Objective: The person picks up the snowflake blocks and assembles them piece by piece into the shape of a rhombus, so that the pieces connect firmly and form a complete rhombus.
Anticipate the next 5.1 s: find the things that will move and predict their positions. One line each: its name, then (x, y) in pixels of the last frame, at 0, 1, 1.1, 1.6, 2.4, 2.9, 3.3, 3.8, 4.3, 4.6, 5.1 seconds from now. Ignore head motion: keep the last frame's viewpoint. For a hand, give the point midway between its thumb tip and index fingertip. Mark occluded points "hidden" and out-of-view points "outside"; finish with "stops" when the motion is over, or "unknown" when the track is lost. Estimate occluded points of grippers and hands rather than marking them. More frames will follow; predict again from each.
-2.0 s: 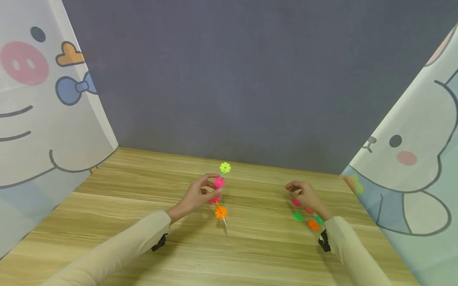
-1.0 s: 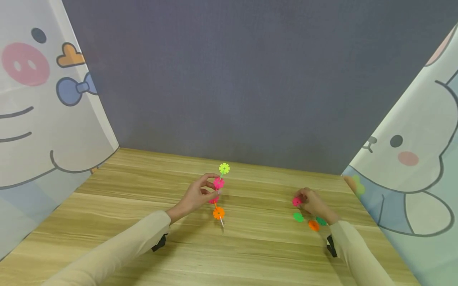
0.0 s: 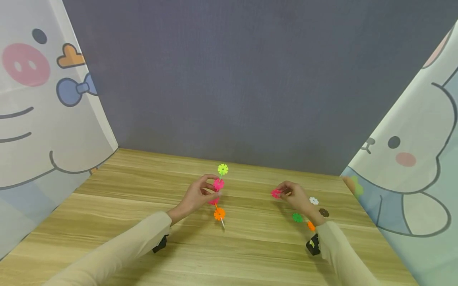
multicolored snowflake block assembly: (218, 196) (223, 200) (224, 200) (225, 200) stops
hot pink snowflake block: (277, 194) (248, 187) (246, 186) (238, 182) (237, 182) stops
left hand: (218, 189) (225, 193) (225, 192) (228, 193) (227, 194) (228, 193) (225, 188) (226, 190) (225, 185) stops
right hand: (279, 196) (250, 191) (247, 190) (238, 186) (237, 186) stops

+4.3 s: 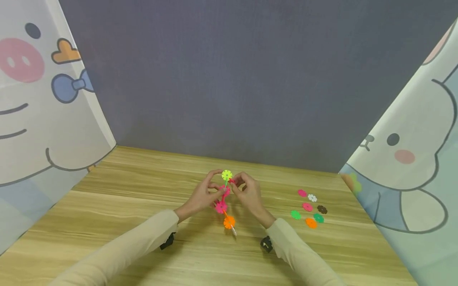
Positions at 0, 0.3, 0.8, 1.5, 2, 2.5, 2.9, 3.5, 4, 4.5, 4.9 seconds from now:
hot pink snowflake block: (232, 181) (232, 181) (232, 180) (233, 182) (235, 179) (233, 178) (232, 177) (229, 178) (225, 177) stops
left hand: (223, 183) (223, 181) (223, 181) (224, 183) (227, 181) (226, 178) (226, 178) (221, 178) (217, 177) (211, 177) (212, 177)
right hand: (231, 185) (230, 185) (231, 184) (232, 185) (232, 184) (232, 180) (230, 181) (249, 189) (280, 202) (295, 217) (296, 221)

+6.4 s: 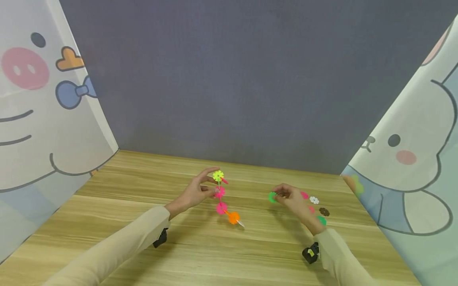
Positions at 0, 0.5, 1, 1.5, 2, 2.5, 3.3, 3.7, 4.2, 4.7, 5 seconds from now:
light green snowflake block: (273, 197) (251, 191) (238, 188) (236, 189) (235, 188) (234, 186) (234, 187) (233, 185) (230, 185) stops
right hand: (274, 198) (252, 192) (240, 188) (238, 189) (237, 188) (235, 186) (237, 187) (249, 190) (278, 202) (303, 214) (311, 223)

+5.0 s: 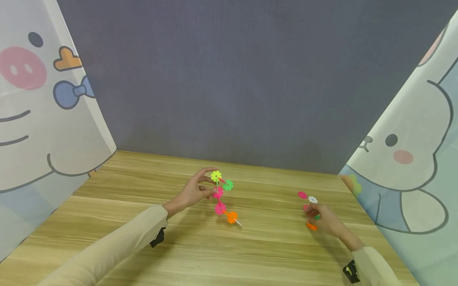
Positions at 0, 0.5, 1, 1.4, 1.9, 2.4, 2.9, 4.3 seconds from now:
orange snowflake block: (312, 226) (311, 224) (311, 223) (298, 213) (274, 204) (253, 198) (242, 194) (240, 191)
right hand: (309, 222) (315, 231) (315, 226) (302, 215) (278, 208) (256, 201) (243, 198) (241, 195)

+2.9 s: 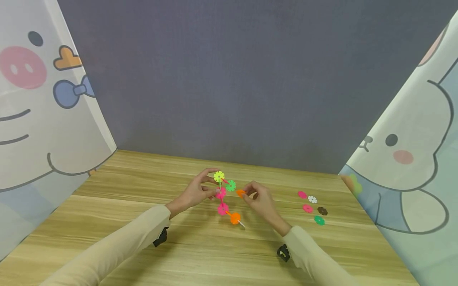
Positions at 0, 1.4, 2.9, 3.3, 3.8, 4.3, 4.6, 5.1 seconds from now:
left hand: (218, 183) (218, 181) (221, 183) (222, 181) (226, 188) stops
right hand: (242, 197) (241, 194) (240, 194) (239, 193) (238, 193) (237, 192) stops

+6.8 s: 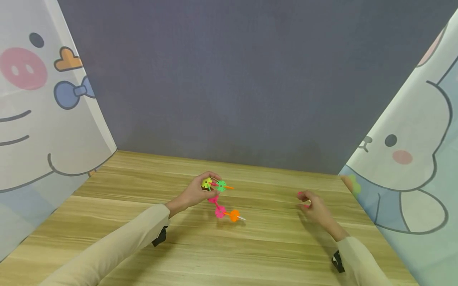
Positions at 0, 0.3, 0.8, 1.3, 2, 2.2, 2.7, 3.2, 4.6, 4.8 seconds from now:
light pink snowflake block: (306, 207) (306, 207) (307, 208) (308, 207) (290, 203) (280, 202) (256, 196) (243, 192) (237, 193) (236, 193)
right hand: (301, 206) (308, 210) (310, 213) (311, 211) (293, 203) (282, 202) (256, 196) (244, 193) (238, 194) (236, 193)

